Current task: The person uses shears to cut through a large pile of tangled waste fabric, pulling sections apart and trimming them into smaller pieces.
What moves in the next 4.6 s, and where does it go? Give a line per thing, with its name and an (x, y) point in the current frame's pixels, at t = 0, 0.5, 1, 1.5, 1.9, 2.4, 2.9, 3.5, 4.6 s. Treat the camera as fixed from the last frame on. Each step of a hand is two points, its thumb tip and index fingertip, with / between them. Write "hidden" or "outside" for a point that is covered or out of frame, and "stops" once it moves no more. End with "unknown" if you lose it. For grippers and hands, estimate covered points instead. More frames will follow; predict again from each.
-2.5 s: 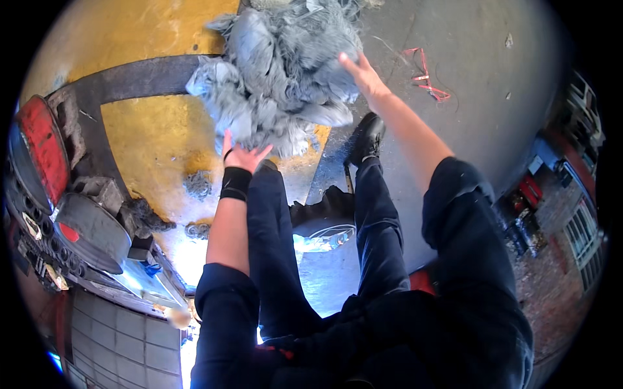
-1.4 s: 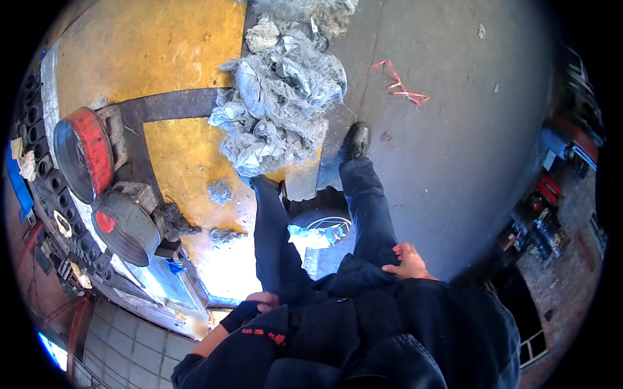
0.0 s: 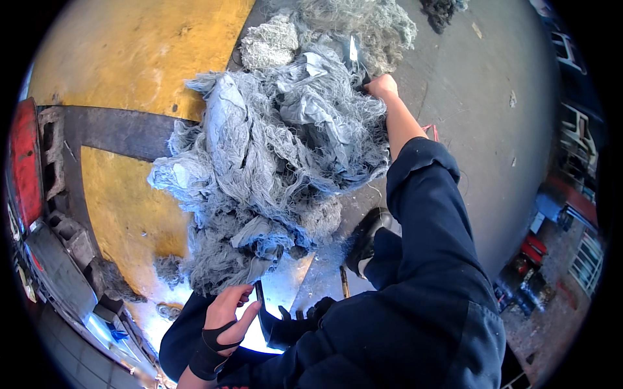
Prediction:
black-handled shears: (357, 64) (377, 64) (410, 230) (178, 358) (160, 327) (193, 320) (323, 300) (333, 235) (387, 179)
frayed grey-blue fabric sheet: hidden hidden hidden hidden hidden hidden hidden (177, 299) (164, 293)
left hand: (258, 306)/(251, 290) (267, 325)/(257, 310) (238, 327)/(192, 278) (165, 357)/(184, 351) (156, 337)/(173, 331) (232, 340)/(210, 325) (243, 281)/(230, 264) (63, 283)/(66, 255) (76, 308)/(70, 289)
right hand: (363, 86)/(374, 87) (387, 68)/(391, 64) (513, 262)/(513, 222) (256, 378)/(247, 366) (213, 337)/(213, 312) (202, 333)/(196, 310) (264, 311)/(283, 304) (277, 264)/(294, 253) (343, 182)/(359, 164)

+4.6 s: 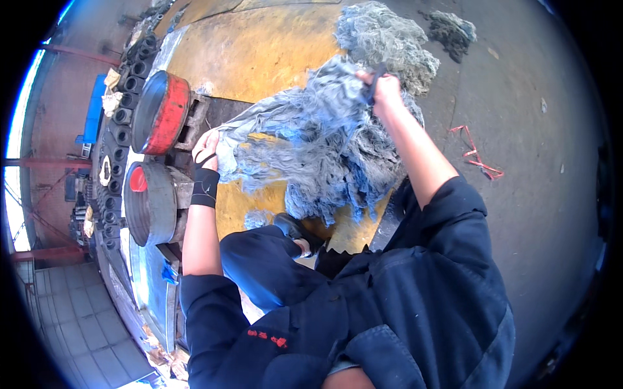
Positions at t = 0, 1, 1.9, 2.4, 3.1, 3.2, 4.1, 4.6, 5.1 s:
black-handled shears: (375, 80) (388, 69) (326, 127) (371, 77) (452, 74) (455, 78) (488, 76) (403, 89) (397, 81)
frayed grey-blue fabric sheet: (287, 122) (306, 130) (320, 167) (317, 132) (299, 111) (300, 113) (312, 121) (321, 144) (310, 150)
left hand: (217, 132)/(218, 127) (229, 121)/(244, 125) (302, 143)/(318, 146) (269, 147)/(280, 140) (166, 142)/(172, 135) (168, 139)/(170, 134) (167, 148)/(170, 142) (237, 158)/(242, 147) (238, 153)/(241, 144)
right hand: (357, 75)/(365, 76) (386, 83)/(397, 78) (320, 150)/(322, 140) (350, 98)/(352, 92) (431, 70)/(431, 68) (436, 72)/(436, 70) (473, 79)/(478, 75) (397, 93)/(410, 89) (393, 83)/(401, 87)

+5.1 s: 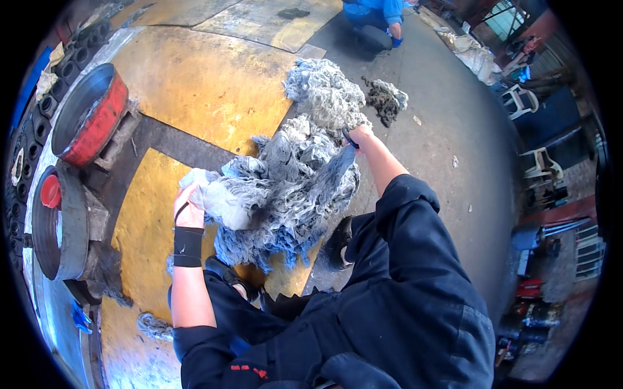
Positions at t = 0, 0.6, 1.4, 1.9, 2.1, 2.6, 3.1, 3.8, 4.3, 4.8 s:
black-handled shears: (349, 139) (344, 151) (447, 83) (415, 115) (408, 132) (417, 133) (410, 121) (392, 115) (409, 117) (499, 109)
frayed grey-blue fabric sheet: (268, 193) (269, 194) (278, 167) (278, 181) (298, 177) (319, 167) (289, 151) (270, 141) (278, 129) (357, 117)
left hand: (194, 184)/(198, 174) (209, 190)/(194, 164) (143, 200)/(144, 196) (179, 184)/(174, 177) (226, 193)/(221, 190) (280, 183)/(277, 190) (160, 101)/(165, 102) (103, 78)/(110, 85) (119, 20)/(127, 23) outside
right hand: (345, 140)/(352, 144) (342, 160)/(344, 161) (444, 94)/(446, 95) (406, 107)/(401, 103) (395, 127)/(397, 125) (402, 128)/(404, 126) (393, 121)/(398, 115) (377, 122)/(381, 117) (391, 120)/(397, 116) (498, 97)/(508, 89)

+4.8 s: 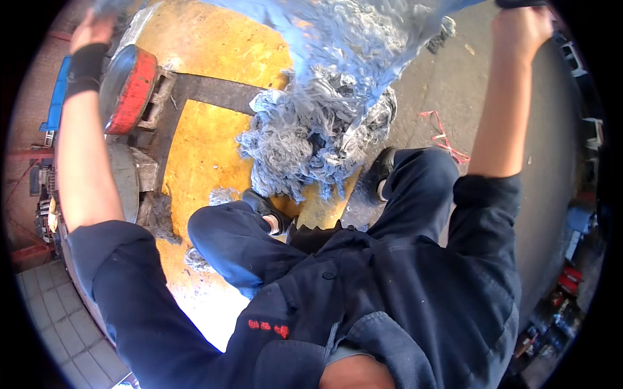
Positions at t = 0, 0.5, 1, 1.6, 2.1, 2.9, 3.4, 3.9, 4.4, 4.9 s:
black-handled shears: (521, 4) (387, 73) (309, 126) (282, 156) (286, 145) (281, 135) (276, 128) (298, 103) (268, 153) (248, 146)
frayed grey-blue fabric sheet: (331, 29) (287, 112) (305, 107) (308, 113) (304, 114) (317, 105) (317, 101) (293, 130) (296, 122) (276, 129)
left hand: (89, 10)/(97, 6) (172, 123)/(176, 126) (205, 143)/(205, 136) (294, 179)/(286, 161) (258, 176)/(258, 164) (289, 153)/(287, 137) (285, 150)/(278, 144) (263, 147)/(266, 149) (271, 133)/(276, 141) (233, 127)/(240, 120)

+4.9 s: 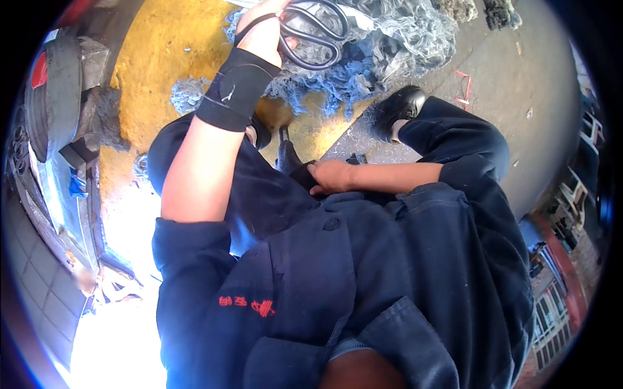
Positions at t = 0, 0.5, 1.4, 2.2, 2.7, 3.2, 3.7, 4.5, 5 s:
black-handled shears: (297, 27) (281, 6) (311, 63) (363, 24) (335, 69) (324, 72) (313, 68) (324, 57) (376, 4)
frayed grey-blue fabric sheet: (360, 24) outside (363, 8) (350, 37) (340, 18) (339, 18) (344, 16) (355, 16) (330, 22)
black folding stool: (304, 173) (318, 178) hidden hidden (312, 196) stops
left hand: outside outside (310, 15)/(322, 32) (279, 14)/(284, 14) outside/(261, 3) (255, 1)/(257, 3) (259, 4)/(263, 4) (294, 8)/(311, 3) (293, 17)/(304, 16)
right hand: (311, 191)/(315, 176) (296, 204)/(311, 198) (340, 97)/(363, 76) (343, 40)/(362, 34) (326, 70)/(327, 100) (313, 75)/(323, 106) (303, 72)/(315, 106) (315, 55)/(324, 102) (341, 27)/(363, 30)

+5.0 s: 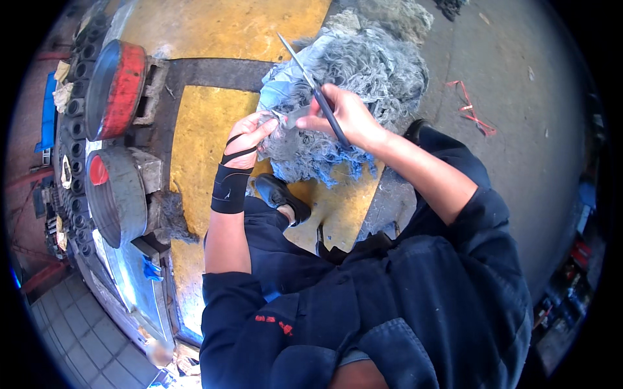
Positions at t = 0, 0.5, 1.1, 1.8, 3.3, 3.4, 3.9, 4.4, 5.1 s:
black-handled shears: (315, 89) (320, 67) (378, 50) (485, 37) (516, 55) (513, 53) (365, 31) (342, 205) (325, 190)
frayed grey-blue fabric sheet: (297, 117) (297, 118) (327, 111) (300, 131) (407, 101) (405, 101) (329, 142) (329, 145) (323, 139)
left hand: (275, 123)/(282, 118) (247, 108)/(254, 103) (266, 140)/(257, 138) (97, 202)/(104, 198) (325, 162)/(314, 157) (321, 164)/(308, 160) (282, 189)/(278, 184) (275, 187)/(276, 177) (272, 186)/(277, 163)
right hand: (300, 120)/(319, 112) (327, 86)/(335, 75) (373, 70)/(383, 64) (476, 36)/(477, 36) (516, 26)/(521, 28) (514, 22)/(520, 24) (356, 46)/(376, 50) (335, 217)/(358, 221) (314, 195)/(329, 212)

